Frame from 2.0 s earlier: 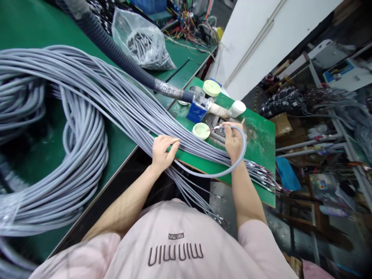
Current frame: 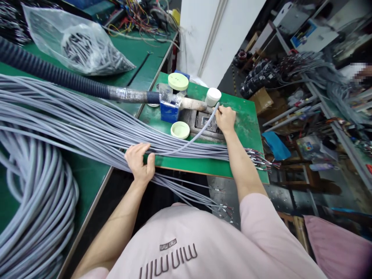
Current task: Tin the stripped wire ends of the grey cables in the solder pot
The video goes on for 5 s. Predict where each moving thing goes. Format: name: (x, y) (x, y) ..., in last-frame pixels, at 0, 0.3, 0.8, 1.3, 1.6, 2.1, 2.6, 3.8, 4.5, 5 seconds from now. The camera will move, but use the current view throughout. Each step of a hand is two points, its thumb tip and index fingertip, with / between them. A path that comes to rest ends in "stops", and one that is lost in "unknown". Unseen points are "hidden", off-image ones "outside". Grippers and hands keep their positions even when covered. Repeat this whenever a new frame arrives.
grey cable with stripped coloured wires: (199, 135) (203, 137) (209, 195) (204, 206) (202, 201) (199, 194) (201, 194) (200, 191) (199, 188) (208, 171)
left hand: (154, 155)/(151, 145) (154, 154)/(151, 146) (190, 170)/(192, 162) (198, 180)/(198, 184) (202, 183)/(196, 188) (205, 184)/(194, 194) (201, 183)/(196, 178) (192, 170)/(189, 173) (189, 165)/(188, 167) (182, 159)/(182, 157)
right hand: (214, 107)/(215, 114) (217, 108)/(217, 116) (202, 180)/(199, 176) (199, 198)/(197, 196) (202, 193)/(197, 193) (195, 195)/(193, 201) (198, 190)/(195, 196) (195, 170)/(194, 173) (191, 162)/(192, 166) (190, 140)/(193, 145)

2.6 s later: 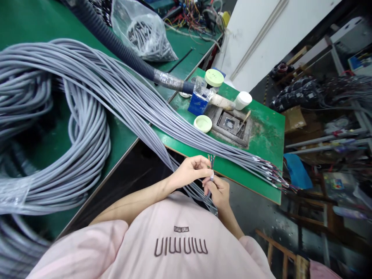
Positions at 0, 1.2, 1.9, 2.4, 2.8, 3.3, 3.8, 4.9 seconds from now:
grey cable with stripped coloured wires: (210, 184) (210, 181) (209, 178) (222, 166) (223, 161) (225, 160) (233, 155) (231, 161)
left hand: (215, 172)/(210, 168) (208, 158)/(204, 162) (206, 154)/(204, 157) (200, 148)/(200, 146) (193, 143)/(194, 142) stops
right hand: (207, 181)/(203, 186) (210, 161)/(208, 163) (208, 153)/(207, 157) (212, 133)/(214, 139) (208, 122)/(208, 125) (212, 120)/(211, 123) (236, 123)/(235, 126) (232, 127)/(230, 124)

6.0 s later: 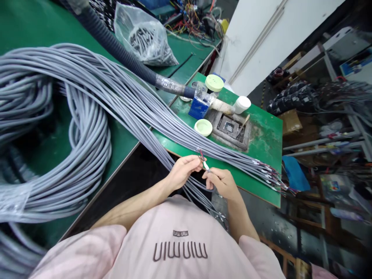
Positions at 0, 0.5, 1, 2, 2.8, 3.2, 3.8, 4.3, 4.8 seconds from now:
grey cable with stripped coloured wires: (208, 172) (200, 181) (201, 182) (203, 183) (202, 183) (208, 178) (211, 179) (209, 178) (226, 168)
left hand: (201, 161)/(205, 161) (201, 166)/(203, 175) (202, 167)/(205, 173) (199, 171)/(206, 170) (198, 165)/(197, 166) (203, 166)/(202, 168) (204, 162)/(201, 164) (204, 160)/(202, 162) (194, 147)/(195, 143)
right hand: (207, 173)/(203, 181) (199, 183)/(201, 191) (200, 184)/(203, 194) (202, 185)/(202, 196) (201, 186)/(202, 198) (203, 176)/(203, 165) (205, 164)/(205, 165) (206, 161)/(205, 163) (213, 129)/(213, 132)

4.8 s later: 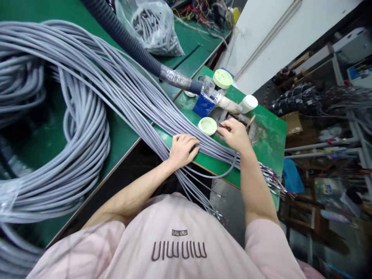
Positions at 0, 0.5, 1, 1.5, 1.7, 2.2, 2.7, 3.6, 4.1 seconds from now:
grey cable with stripped coloured wires: (230, 170) (226, 165) (235, 162) (231, 161) (231, 161) (237, 171) (244, 200) (235, 218) hidden
right hand: (219, 128)/(219, 131) (210, 125)/(210, 127) (235, 124)/(237, 128) (235, 127)/(237, 130) (235, 127)/(236, 130) (247, 137)/(249, 146) (258, 179)/(252, 186) (247, 193)/(240, 201) (225, 194)/(220, 184)

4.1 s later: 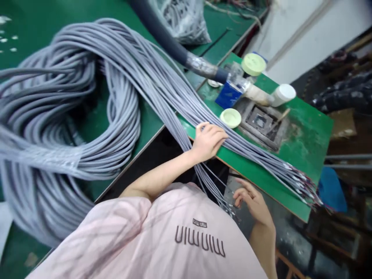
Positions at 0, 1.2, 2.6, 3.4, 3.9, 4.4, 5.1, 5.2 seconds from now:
grey cable with stripped coloured wires: hidden hidden hidden hidden hidden (248, 193) (226, 185) (224, 188)
left hand: (225, 138)/(227, 137) (210, 141)/(220, 138) (210, 142)/(220, 138) (211, 142)/(220, 141) (212, 144)/(219, 142) (215, 173)/(224, 165) (235, 178)/(237, 181) (234, 181)/(237, 185)
right hand: (243, 191)/(238, 180) (275, 165)/(260, 166) (273, 160)/(263, 165) (277, 160)/(262, 166) (281, 157)/(266, 167) (255, 181)/(253, 191) (222, 182)/(218, 190) (221, 182)/(217, 193)

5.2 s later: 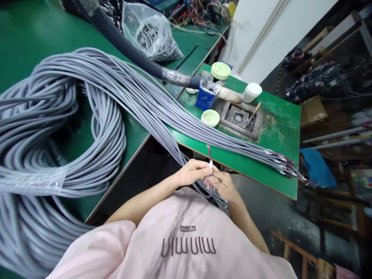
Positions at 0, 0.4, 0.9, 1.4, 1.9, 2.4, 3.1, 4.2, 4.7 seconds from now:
grey cable with stripped coloured wires: (211, 180) (206, 175) (210, 185) (206, 177) (208, 185) (203, 191) (202, 189) (216, 195) (223, 180)
left hand: (215, 170)/(221, 175) (203, 161)/(200, 159) (208, 168)/(205, 170) (207, 163)/(204, 158) (214, 174)/(215, 168) (213, 179)/(216, 172) (207, 173)/(204, 167) (218, 177)/(215, 175) (226, 169)/(220, 162)
right hand: (208, 176)/(207, 187) (202, 176)/(209, 187) (207, 185)/(209, 197) (202, 177)/(205, 189) (205, 186)/(205, 195) (198, 190)/(206, 198) (204, 180)/(201, 184) (214, 183)/(211, 189) (221, 178)/(218, 183)

